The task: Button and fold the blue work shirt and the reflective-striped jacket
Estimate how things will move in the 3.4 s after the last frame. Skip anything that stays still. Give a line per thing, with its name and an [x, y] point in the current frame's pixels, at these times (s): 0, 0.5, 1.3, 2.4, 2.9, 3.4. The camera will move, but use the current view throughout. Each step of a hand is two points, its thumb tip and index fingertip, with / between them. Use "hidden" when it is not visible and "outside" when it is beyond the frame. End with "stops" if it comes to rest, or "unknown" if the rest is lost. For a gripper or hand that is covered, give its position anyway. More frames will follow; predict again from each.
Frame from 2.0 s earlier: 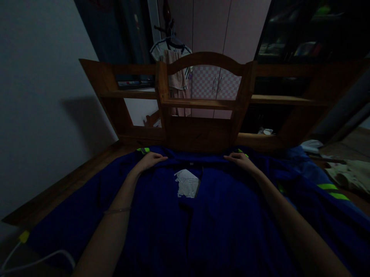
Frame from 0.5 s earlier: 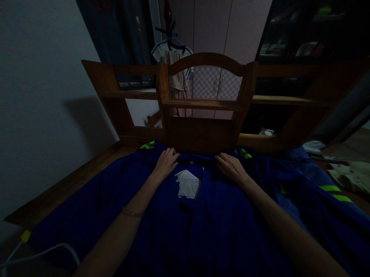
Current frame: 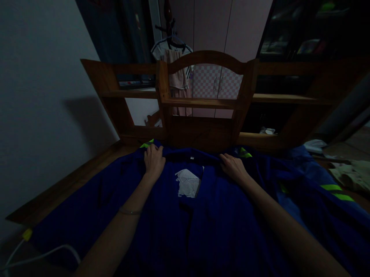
blue jacket with reflective stripes: [197, 214] [197, 214] [197, 214] [197, 215] [202, 196] [200, 208]
left hand: [162, 156]/[164, 148] [162, 154]/[168, 148] [161, 153]/[160, 150] [161, 153]/[165, 152] [147, 107]/[155, 106] [175, 130]/[174, 132]
right hand: [223, 162]/[221, 159] [226, 160]/[222, 155] [239, 151]/[246, 147] [241, 149]/[235, 147] [257, 112]/[255, 101] [216, 148]/[220, 134]

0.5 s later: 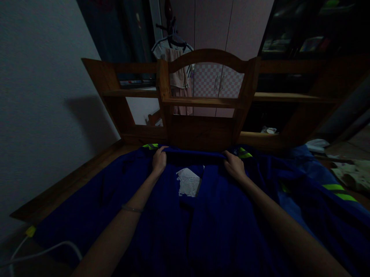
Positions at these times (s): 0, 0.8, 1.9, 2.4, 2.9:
blue jacket with reflective stripes: [198, 213] [198, 213] [198, 214] [202, 195] [200, 207]
left hand: [163, 153]/[169, 147] [162, 152]/[161, 149] [162, 152]/[166, 151] [148, 106]/[156, 105] [176, 129]/[174, 132]
right hand: [226, 160]/[223, 155] [240, 151]/[247, 146] [241, 149]/[236, 146] [258, 111]/[256, 99] [216, 147]/[220, 133]

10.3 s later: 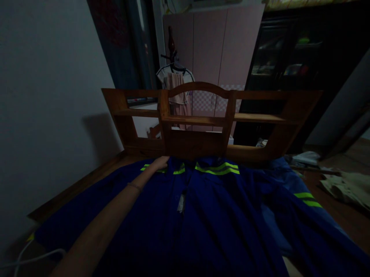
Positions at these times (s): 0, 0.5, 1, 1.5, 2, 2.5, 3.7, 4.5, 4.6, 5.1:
blue jacket with reflective stripes: [191, 219] [193, 214] [190, 221] [186, 221] [183, 222] [189, 217] [185, 215] stops
left hand: [168, 163]/[171, 158] [169, 153]/[168, 145] [185, 179]/[182, 170] [178, 178]/[177, 170] [177, 169]/[182, 164] [187, 176]/[187, 172] [192, 174]/[192, 172] stops

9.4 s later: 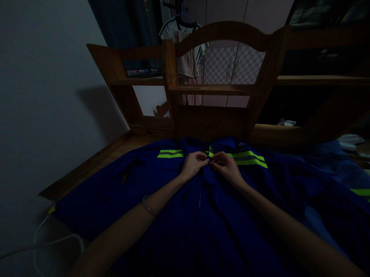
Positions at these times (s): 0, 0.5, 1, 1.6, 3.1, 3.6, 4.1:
left hand: [210, 160]/[208, 158] [210, 160]/[209, 158] [210, 160]/[211, 158] [210, 160]/[210, 158] [208, 156]/[211, 156] [213, 172]/[208, 164] [215, 176]/[213, 172]
right hand: [212, 163]/[213, 159] [212, 163]/[213, 157] [213, 163]/[213, 159] [214, 163]/[212, 158] [211, 170]/[209, 168] [212, 186]/[214, 165] [219, 177]/[217, 164]

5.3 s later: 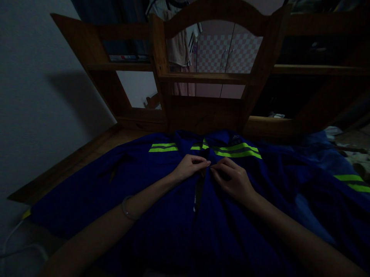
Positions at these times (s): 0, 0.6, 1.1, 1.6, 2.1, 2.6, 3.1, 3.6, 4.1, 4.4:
blue jacket with reflective stripes: [201, 206] [200, 201] [201, 210] [210, 211] [206, 201] [206, 203] [206, 205] [206, 205] stops
left hand: [211, 163]/[209, 170] [194, 183]/[197, 174] [195, 184]/[199, 181] [211, 164]/[217, 161] [207, 168]/[209, 167] [210, 166]/[210, 166] [209, 167]/[207, 165] [212, 171]/[209, 163] [215, 173]/[215, 164] [217, 173]/[213, 163]
right hand: [215, 172]/[209, 169] [217, 166]/[213, 162] [217, 169]/[212, 165] [224, 168]/[218, 164] [218, 168]/[212, 167] [214, 170]/[213, 167] [213, 174]/[213, 169] [216, 167]/[214, 169] [217, 167]/[215, 168] [217, 168]/[215, 166]

